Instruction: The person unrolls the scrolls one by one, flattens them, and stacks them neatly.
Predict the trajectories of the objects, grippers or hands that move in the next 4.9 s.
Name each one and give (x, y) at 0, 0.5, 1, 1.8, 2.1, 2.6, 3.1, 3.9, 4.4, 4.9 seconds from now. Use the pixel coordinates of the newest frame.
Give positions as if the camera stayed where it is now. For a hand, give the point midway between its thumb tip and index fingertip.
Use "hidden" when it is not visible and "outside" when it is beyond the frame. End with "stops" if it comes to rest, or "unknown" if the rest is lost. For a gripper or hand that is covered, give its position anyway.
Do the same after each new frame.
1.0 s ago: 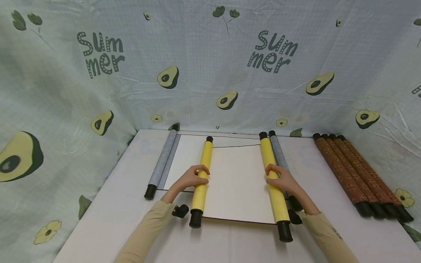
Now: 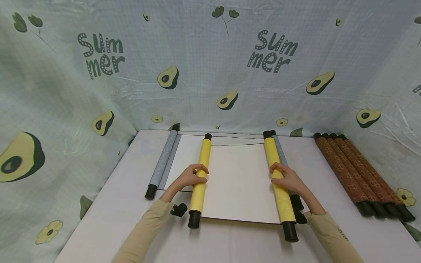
left hand: (205, 177) (201, 177) (201, 178) (198, 176) (200, 176) (196, 175) (194, 175) (191, 174) (190, 175) (186, 176)
right hand: (268, 176) (270, 176) (273, 176) (279, 173) (280, 174) (281, 175) (284, 175) (288, 174) (289, 175) (290, 178)

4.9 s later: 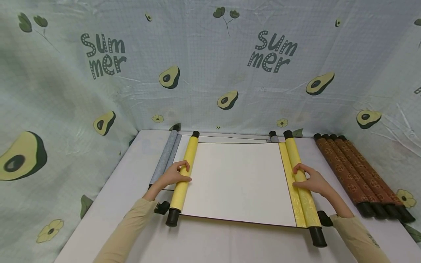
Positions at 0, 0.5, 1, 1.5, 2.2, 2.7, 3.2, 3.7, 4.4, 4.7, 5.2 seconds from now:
yellow scroll: (241, 180) (240, 181) (239, 183) (239, 182) (239, 183) (238, 181) (238, 181) (237, 179) (237, 176) (237, 174) (236, 172)
left hand: (187, 176) (186, 175) (183, 179) (182, 178) (179, 179) (176, 177) (174, 178) (172, 174) (170, 170) (171, 168) (167, 165)
right hand: (290, 178) (294, 177) (294, 179) (296, 178) (299, 178) (301, 178) (303, 178) (303, 177) (306, 174) (306, 173) (308, 167)

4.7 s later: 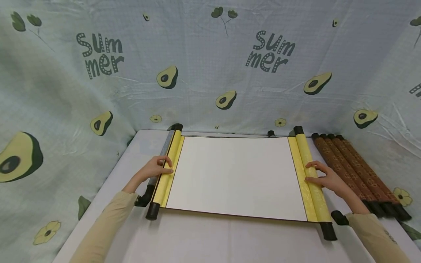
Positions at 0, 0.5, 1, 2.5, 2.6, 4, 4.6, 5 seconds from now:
yellow scroll: (236, 174) (235, 172) (235, 170) (237, 163) (237, 162) stops
left hand: (169, 169) (165, 166) (163, 165) (167, 157) (167, 156) (169, 158) stops
right hand: (304, 172) (306, 166) (306, 166) (306, 162) (305, 161) (297, 163) stops

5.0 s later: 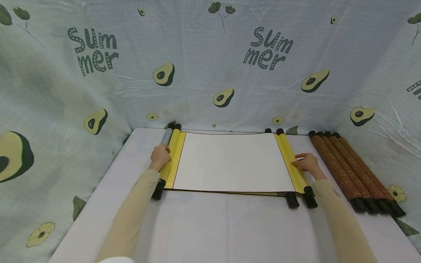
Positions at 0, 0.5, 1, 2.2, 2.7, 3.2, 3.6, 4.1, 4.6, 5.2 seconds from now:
brown patterned scroll: (339, 168) (339, 168) (339, 168) (339, 168) (339, 168) (340, 168) (337, 169) (335, 170) (327, 166) (306, 159)
left hand: (167, 155) (167, 158) (165, 165) (179, 179) (188, 185) (188, 185) (189, 186) (187, 188) stops
right hand: (292, 160) (292, 165) (297, 174) (341, 184) (344, 182) (344, 183) (341, 183) (340, 186) (331, 182) (312, 172)

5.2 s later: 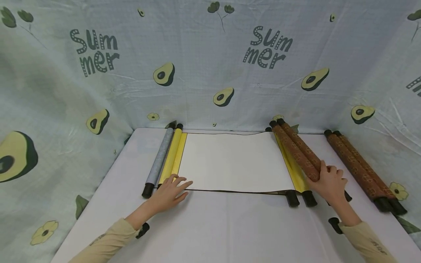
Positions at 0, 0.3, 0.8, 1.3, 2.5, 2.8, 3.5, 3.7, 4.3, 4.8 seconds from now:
brown patterned scroll: (307, 157) (291, 161) (260, 166) (237, 172) (232, 178) stops
left hand: (187, 188) (188, 189) (189, 190) (189, 191) (193, 193) (196, 193) (208, 181) (208, 178) (208, 176) (211, 174)
right hand: (312, 170) (297, 171) (269, 174) (247, 181) (241, 191) (243, 184) (242, 166) (241, 162) (239, 161) (236, 163)

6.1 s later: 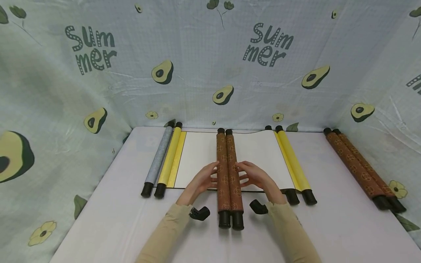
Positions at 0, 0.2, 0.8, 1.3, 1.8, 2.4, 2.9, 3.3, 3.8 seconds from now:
left hand: (218, 163) (222, 165) (226, 170) (222, 171) (216, 169) (214, 169) (213, 168) (213, 164) (219, 166)
right hand: (232, 165) (232, 164) (230, 164) (232, 165) (237, 165) (240, 162) (244, 156) (240, 161) (239, 162)

